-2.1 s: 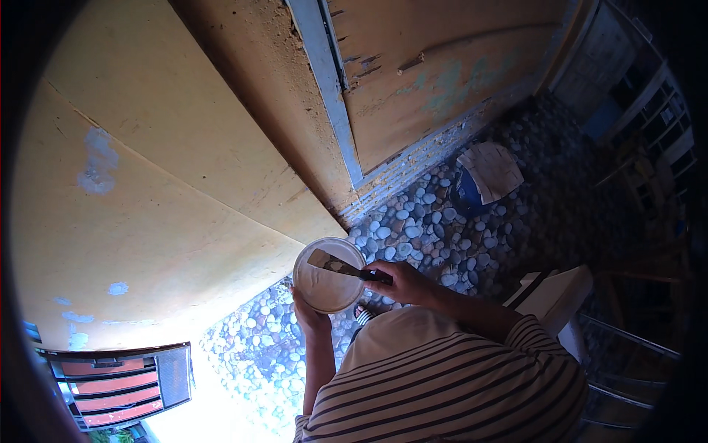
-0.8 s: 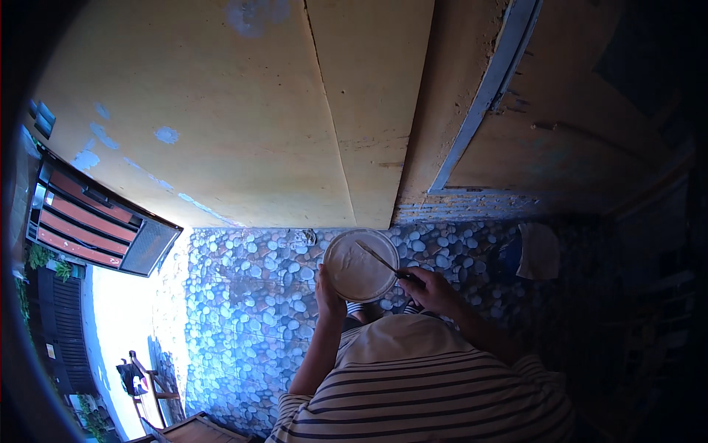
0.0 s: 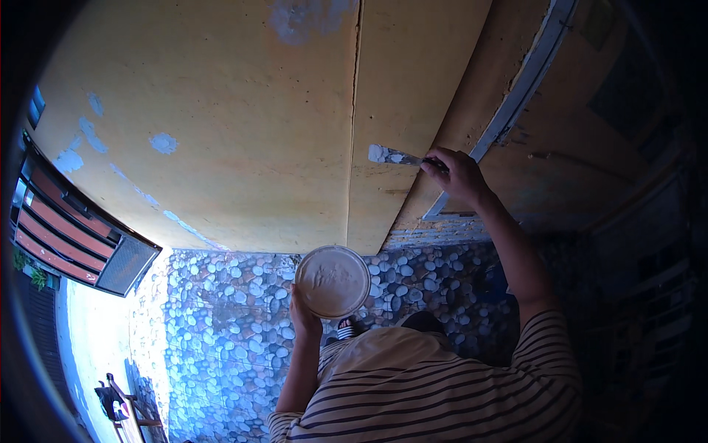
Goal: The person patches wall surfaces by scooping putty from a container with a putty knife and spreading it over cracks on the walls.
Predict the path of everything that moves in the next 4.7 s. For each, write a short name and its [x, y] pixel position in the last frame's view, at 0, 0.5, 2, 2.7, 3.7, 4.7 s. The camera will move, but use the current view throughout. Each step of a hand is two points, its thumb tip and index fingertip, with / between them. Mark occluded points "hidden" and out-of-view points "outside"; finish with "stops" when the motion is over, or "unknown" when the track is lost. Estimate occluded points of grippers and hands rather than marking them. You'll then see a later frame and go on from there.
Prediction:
round white putty container: [333, 282] [327, 271] [337, 243] [347, 241] [351, 235] [341, 249]
putty knife with black handle: [406, 158] [401, 122] [392, 196] [367, 233] [384, 216] [402, 136]
left hand: [293, 286]/[310, 278] [291, 279]/[305, 270] [297, 247]/[314, 241] [305, 237]/[322, 233] [309, 232]/[325, 228] [301, 249]/[317, 244]
right hand: [425, 166]/[429, 160] [416, 126]/[424, 122] [415, 197]/[415, 189] [389, 238]/[388, 228] [402, 228]/[397, 222] [427, 150]/[418, 139]

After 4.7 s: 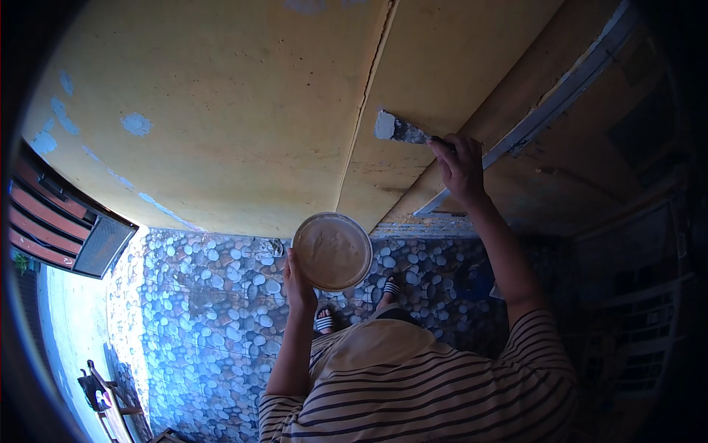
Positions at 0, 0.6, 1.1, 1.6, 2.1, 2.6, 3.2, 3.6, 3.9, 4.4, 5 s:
round white putty container: [332, 251] [331, 252] [334, 249] [334, 247] [334, 247] [325, 253] [315, 266] [314, 270] [311, 272] [316, 272] [323, 268]
putty knife with black handle: [415, 135] [419, 137] [410, 135] [410, 132] [418, 133] [415, 164] [399, 193] [400, 186] stops
left hand: [288, 251]/[306, 244] [289, 249]/[306, 243] [291, 247]/[307, 240] [292, 244]/[308, 239] [291, 245]/[308, 239] [280, 256]/[298, 247] [275, 272]/[290, 263] [271, 278]/[286, 267] [270, 279]/[285, 268] [274, 278]/[289, 268] [281, 273]/[297, 264]
right hand: [440, 154]/[433, 142] [446, 158]/[436, 144] [440, 157]/[431, 143] [437, 157]/[431, 143] [442, 157]/[436, 145] [438, 182]/[436, 167] [417, 199]/[410, 192] [419, 191]/[413, 184] [420, 194]/[413, 186] [416, 191]/[409, 186] [419, 185]/[412, 183]

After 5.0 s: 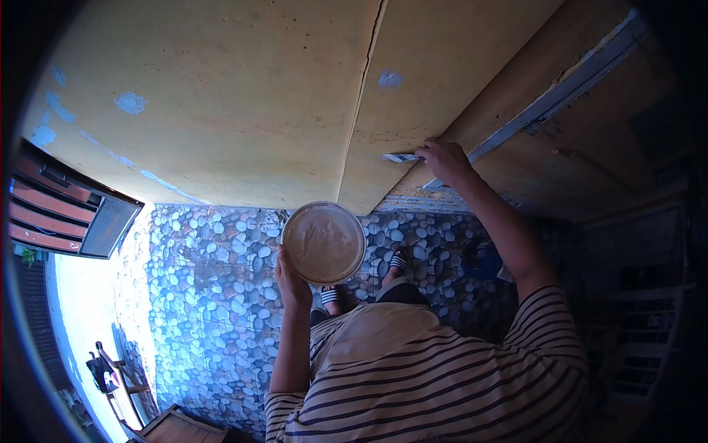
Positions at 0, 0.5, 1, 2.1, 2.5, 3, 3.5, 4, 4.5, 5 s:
round white putty container: [324, 243] [326, 237] [332, 229] [315, 248] [316, 247] [322, 239] stops
putty knife with black handle: [407, 157] [410, 166] [381, 224] [397, 157] [395, 153] [400, 151] [399, 162] [400, 153] [407, 152] [402, 149]
left hand: [280, 247]/[298, 238] [279, 243]/[298, 232] [287, 231]/[306, 223] [272, 258]/[289, 245] [274, 254]/[291, 243] [278, 245]/[298, 236] stops
right hand: [429, 158]/[422, 154] [432, 173]/[425, 163] [406, 233]/[397, 215] [408, 159]/[414, 157] [404, 150]/[410, 148] [413, 146]/[418, 145] [409, 158]/[415, 159] [408, 148]/[414, 148] [423, 153]/[428, 153] [415, 149]/[420, 149]

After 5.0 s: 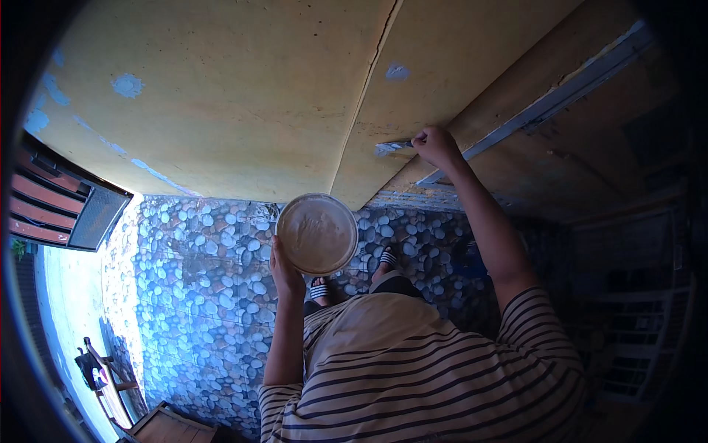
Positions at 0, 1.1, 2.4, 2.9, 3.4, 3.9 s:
putty knife with black handle: [402, 144] [359, 213] [407, 177] [406, 158] [405, 151] [406, 147]
left hand: [274, 239]/[291, 228] [274, 227]/[288, 214] [269, 229]/[285, 220] stops
right hand: [415, 144]/[420, 145] [390, 224]/[385, 208] [421, 188]/[422, 188] [418, 160]/[426, 169] [417, 144]/[422, 148] [420, 137]/[424, 141]

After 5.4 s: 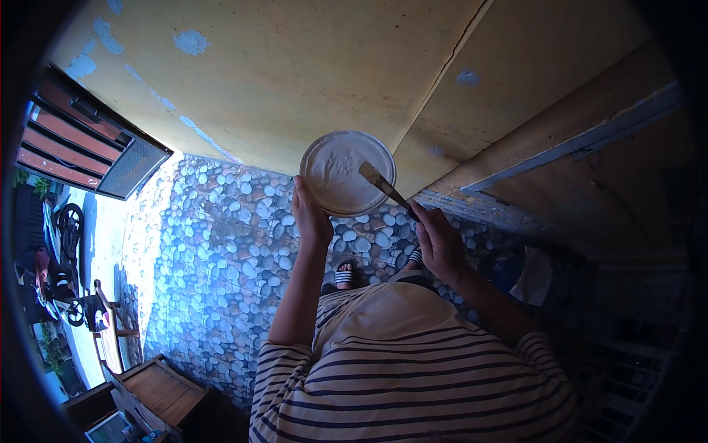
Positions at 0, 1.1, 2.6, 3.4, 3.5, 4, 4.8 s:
round white putty container: [347, 173] [361, 195] [362, 215] [366, 212] [365, 210] [364, 206] [362, 195]
putty knife with black handle: [393, 193] [421, 173] [434, 202] [432, 203] [432, 196] [432, 187] [433, 183]
left hand: [295, 178]/[314, 170] [299, 178]/[323, 177] [305, 187]/[327, 193] [307, 194]/[330, 199] [304, 195]/[328, 197] [305, 199]/[329, 197] [306, 192]/[323, 186]
right hand: [419, 226]/[418, 200] [448, 190]/[439, 169] [470, 213]/[455, 193] [462, 223]/[454, 200] [462, 222]/[454, 198] [455, 218]/[451, 194] [465, 210]/[452, 200]

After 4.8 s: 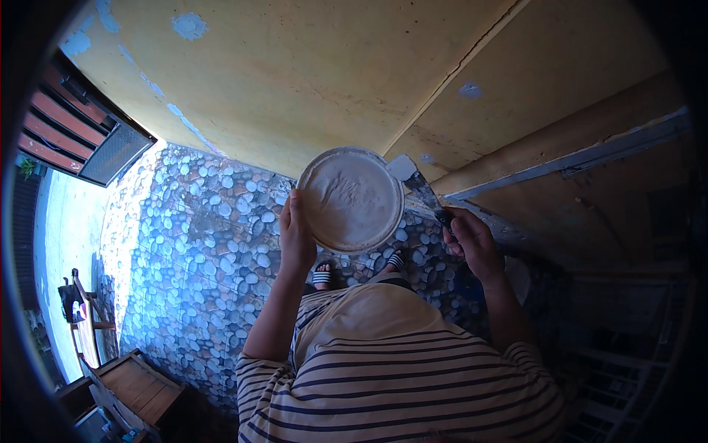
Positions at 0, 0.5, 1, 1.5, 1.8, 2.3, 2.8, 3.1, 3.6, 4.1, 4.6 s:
round white putty container: [350, 199] [352, 196] [343, 202] [341, 228] [364, 238] [425, 261] [473, 290] [485, 304] [486, 311] [480, 308] [470, 302]
putty knife with black handle: [424, 192] [407, 204] [392, 212] [385, 228] [411, 247] [478, 280] [508, 315] [515, 329] [514, 334] [507, 326] [507, 311]
left hand: [293, 193]/[310, 188] [297, 189]/[314, 183] [290, 198]/[309, 194] [293, 221]/[311, 216] [317, 224]/[334, 222] [389, 243]/[400, 241] [461, 268]/[464, 265] [482, 285]/[480, 282] [484, 293]/[481, 287] [476, 287]/[475, 285] [457, 283]/[460, 281]
right hand: [454, 220]/[441, 210] [441, 225]/[430, 218] [421, 228]/[410, 230] [411, 253]/[401, 255] [433, 274]/[424, 276] [484, 310]/[475, 307] [508, 337]/[498, 336] [510, 351]/[501, 348] [509, 355]/[500, 354] [504, 349]/[494, 348] [508, 336]/[497, 333]

